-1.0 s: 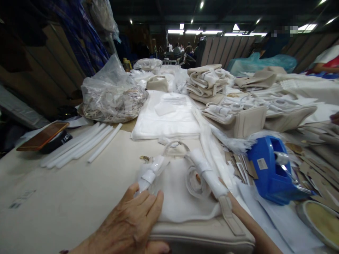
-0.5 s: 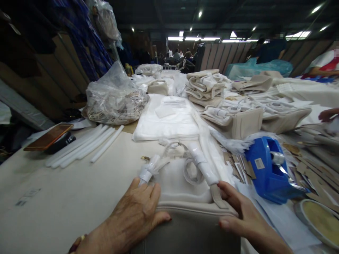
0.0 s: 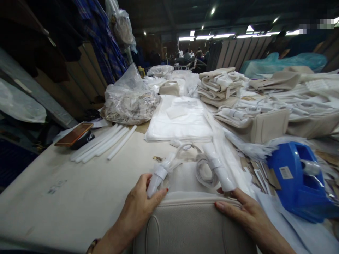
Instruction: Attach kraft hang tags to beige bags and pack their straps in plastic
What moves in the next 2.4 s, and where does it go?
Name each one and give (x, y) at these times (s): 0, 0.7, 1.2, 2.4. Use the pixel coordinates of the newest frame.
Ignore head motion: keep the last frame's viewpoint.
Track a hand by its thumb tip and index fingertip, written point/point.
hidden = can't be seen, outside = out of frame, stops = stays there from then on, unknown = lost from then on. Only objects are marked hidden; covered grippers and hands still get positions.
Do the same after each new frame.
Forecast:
left hand: (162, 185)/(155, 181) (163, 171)/(162, 179) (188, 205)/(188, 190) (205, 205)/(199, 197)
right hand: (218, 198)/(216, 195) (216, 197)/(214, 198) (213, 194)/(211, 195) (205, 164)/(206, 162)

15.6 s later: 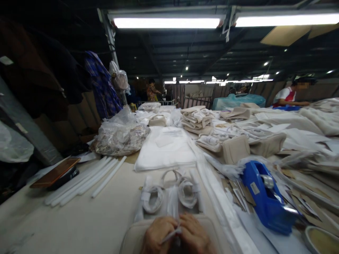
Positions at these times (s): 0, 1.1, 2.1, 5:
translucent plastic strip: (173, 224) outside outside hidden
left hand: (173, 237)/(180, 239) outside outside unknown
right hand: (181, 236)/(170, 232) outside outside unknown

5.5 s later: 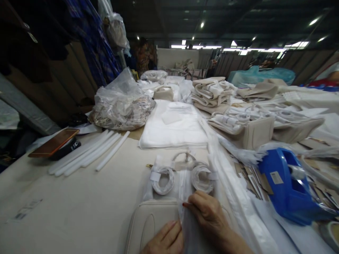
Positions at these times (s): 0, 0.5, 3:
left hand: (182, 246)/(186, 240) (187, 236)/(192, 228) (193, 242)/(193, 218)

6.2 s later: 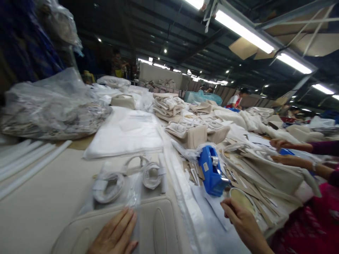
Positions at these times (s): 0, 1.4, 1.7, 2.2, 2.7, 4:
translucent plastic strip: (131, 212) (134, 212) (135, 221) (135, 221) (135, 221) hidden
left hand: (131, 236)/(140, 217) (129, 238)/(137, 230) (102, 224)/(105, 211) (100, 198)/(97, 187) (152, 166)/(149, 161) (157, 167)/(154, 165)
right hand: (224, 203)/(224, 208) (135, 219)/(124, 211) (160, 229)/(151, 221) (154, 192)/(156, 174) (149, 155)/(154, 162) (145, 150)/(152, 157)

